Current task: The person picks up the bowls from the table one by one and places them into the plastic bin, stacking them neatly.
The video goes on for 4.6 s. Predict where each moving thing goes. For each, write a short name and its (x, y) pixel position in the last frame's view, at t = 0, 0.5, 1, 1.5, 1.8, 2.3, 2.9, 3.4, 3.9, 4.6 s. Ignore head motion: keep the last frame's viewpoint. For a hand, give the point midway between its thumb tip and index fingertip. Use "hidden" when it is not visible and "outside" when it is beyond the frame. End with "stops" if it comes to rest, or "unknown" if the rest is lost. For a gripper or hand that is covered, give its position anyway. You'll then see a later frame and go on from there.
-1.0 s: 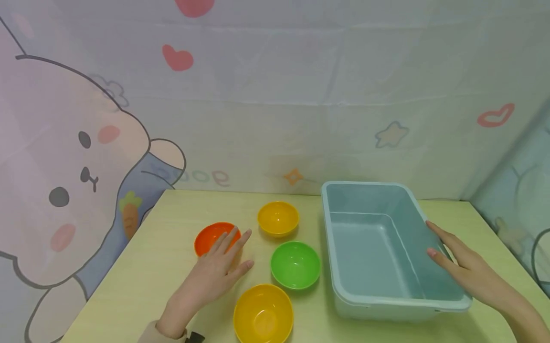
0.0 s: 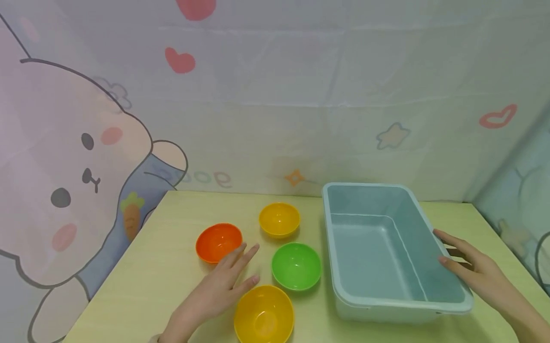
right hand: (425, 238) (429, 240) (431, 242) stops

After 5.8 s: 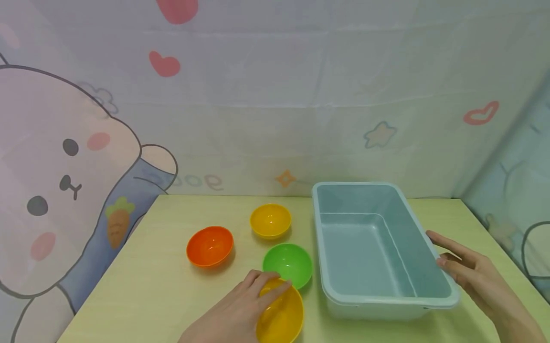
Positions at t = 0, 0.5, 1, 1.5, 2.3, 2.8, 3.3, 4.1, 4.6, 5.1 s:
yellow plastic bowl: (274, 309) (279, 304) (282, 298) (286, 285) (295, 271) (308, 264) (316, 256) (330, 238) (334, 226) (338, 216)

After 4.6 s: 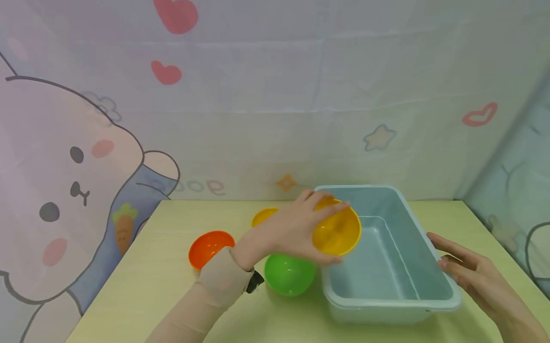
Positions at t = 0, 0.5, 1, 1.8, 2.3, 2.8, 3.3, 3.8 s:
yellow plastic bowl: (334, 228) (338, 218) (344, 215) (359, 214) (367, 207) (379, 201) (385, 203) (386, 204)
left hand: (338, 229) (343, 219) (348, 216) (362, 214) (370, 209) (380, 203) (387, 202) (390, 201)

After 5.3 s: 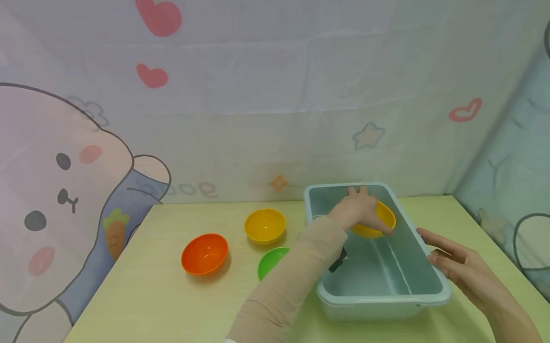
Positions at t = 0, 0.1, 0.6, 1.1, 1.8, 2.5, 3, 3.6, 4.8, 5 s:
yellow plastic bowl: (372, 218) (372, 219) (370, 223) (369, 226) (367, 231) (365, 235) stops
left hand: (375, 215) (375, 217) (374, 221) (373, 222) (372, 227) (372, 228) (370, 233) (371, 233) (375, 226) (375, 222)

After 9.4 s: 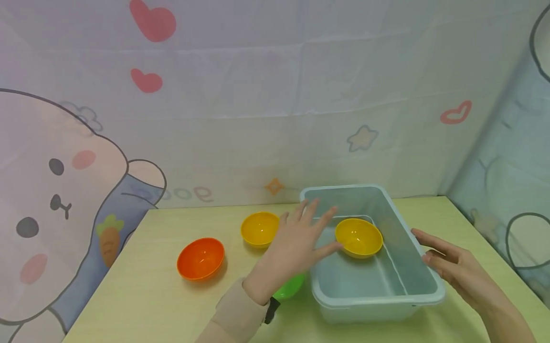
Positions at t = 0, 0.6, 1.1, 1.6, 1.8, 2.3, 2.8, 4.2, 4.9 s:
left hand: (334, 223) (314, 228) (302, 233) (298, 247) (301, 253) (301, 261) (302, 265) (300, 268) (299, 268)

